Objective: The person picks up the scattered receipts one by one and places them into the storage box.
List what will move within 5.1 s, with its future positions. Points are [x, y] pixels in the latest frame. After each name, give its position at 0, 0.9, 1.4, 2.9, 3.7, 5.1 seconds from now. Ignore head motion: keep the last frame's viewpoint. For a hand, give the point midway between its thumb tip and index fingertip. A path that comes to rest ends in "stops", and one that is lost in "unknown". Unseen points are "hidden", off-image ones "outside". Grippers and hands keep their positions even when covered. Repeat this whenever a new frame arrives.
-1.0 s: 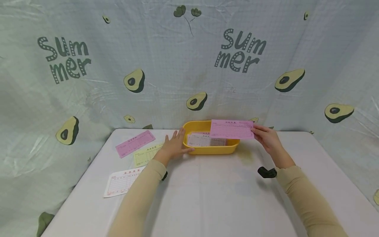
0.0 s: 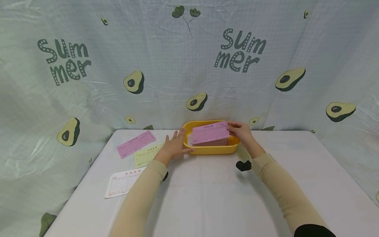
pink receipt: [210, 132] [207, 139] stops
yellow receipt: [149, 156] [149, 156] [149, 156] [161, 153] [154, 155] [154, 154]
right hand: [225, 125] [222, 124] [221, 125] [230, 134] [229, 138] [229, 138]

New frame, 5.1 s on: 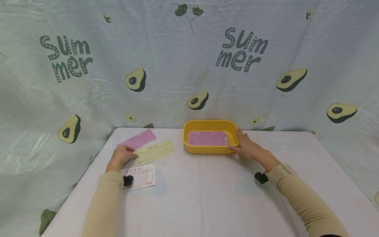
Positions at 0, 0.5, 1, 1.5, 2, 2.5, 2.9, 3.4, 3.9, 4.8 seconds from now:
yellow receipt: [154, 153] [154, 153] [155, 152] [154, 152] [154, 150] [156, 142] [161, 135] [174, 134] [184, 132] [203, 132]
left hand: [133, 154] [134, 155] [134, 155] [134, 153] [133, 146] [134, 139] [139, 134] [152, 133] [162, 130] [182, 129]

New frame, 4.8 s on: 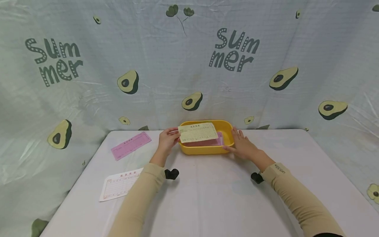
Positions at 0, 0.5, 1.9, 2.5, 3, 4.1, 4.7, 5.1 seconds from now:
yellow receipt: [198, 133] [203, 134] [204, 140] stops
left hand: [177, 131] [185, 129] [182, 126] [165, 129] [143, 133] [106, 148] [110, 151] [112, 150]

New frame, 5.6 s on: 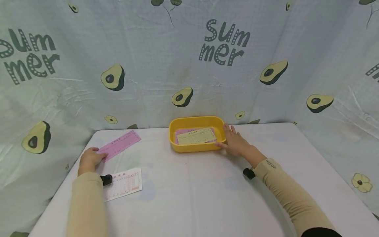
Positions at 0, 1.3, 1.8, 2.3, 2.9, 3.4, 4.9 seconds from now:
pink receipt: [119, 145] [117, 145] [113, 139] [115, 135] [130, 135] [150, 133] [186, 125]
left hand: [99, 152] [95, 148] [91, 144] [92, 140] [106, 138] [125, 135] [163, 125]

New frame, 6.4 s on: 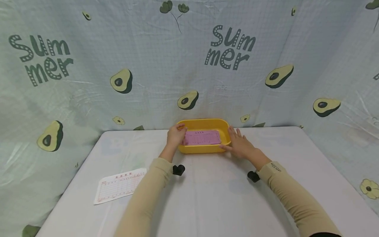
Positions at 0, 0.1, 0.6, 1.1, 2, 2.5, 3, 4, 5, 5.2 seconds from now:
white receipt with red print: [120, 186] [120, 186] [120, 186] [120, 186] [120, 186] [120, 186] [120, 188] [119, 186] [126, 169] [129, 164]
left hand: [183, 126] [183, 126] [177, 124] [166, 128] [138, 152] [119, 169] [107, 178] [101, 182] [106, 159] [109, 153]

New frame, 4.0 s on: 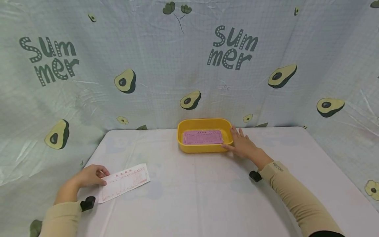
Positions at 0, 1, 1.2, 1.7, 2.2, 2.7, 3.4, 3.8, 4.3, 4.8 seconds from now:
white receipt with red print: [124, 182] [131, 166] [133, 161] [146, 149] [160, 138] [177, 135] [197, 132] [203, 132] [202, 135] [204, 137]
left hand: [105, 180] [111, 158] [113, 151] [123, 140] [135, 131] [153, 128] [175, 125] [183, 124] [185, 125] [186, 124]

